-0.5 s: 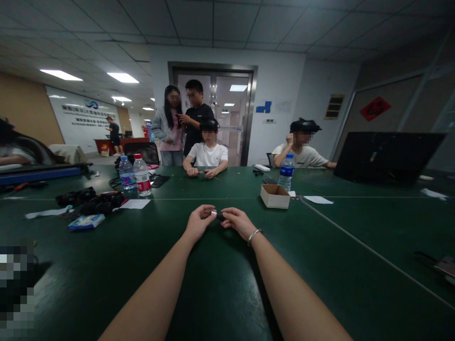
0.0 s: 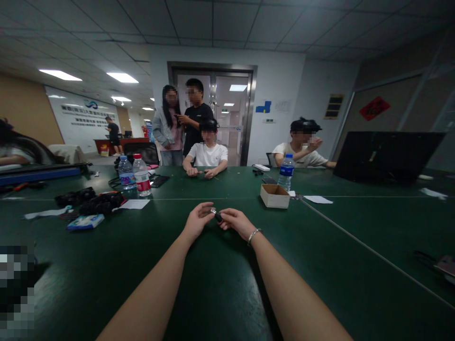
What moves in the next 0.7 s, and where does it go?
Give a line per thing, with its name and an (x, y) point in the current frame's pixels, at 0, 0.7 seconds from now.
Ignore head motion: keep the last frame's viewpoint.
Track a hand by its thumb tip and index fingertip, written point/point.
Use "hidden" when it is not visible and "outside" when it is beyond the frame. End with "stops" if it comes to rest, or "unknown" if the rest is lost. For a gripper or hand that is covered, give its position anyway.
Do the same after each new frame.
left hand: (216, 214)/(214, 206) (219, 220)/(219, 214)
right hand: (220, 215)/(220, 214) (214, 226)/(217, 221)

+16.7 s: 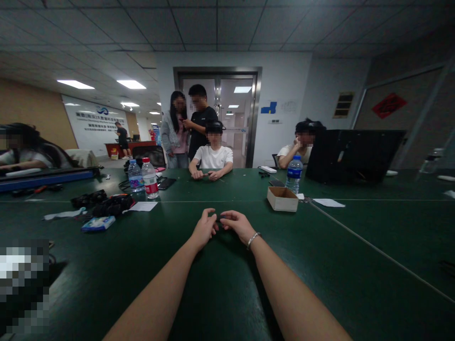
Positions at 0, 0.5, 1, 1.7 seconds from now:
left hand: (214, 214)/(215, 212) (216, 214)/(216, 225) (217, 219)/(219, 213) (217, 215)/(215, 221)

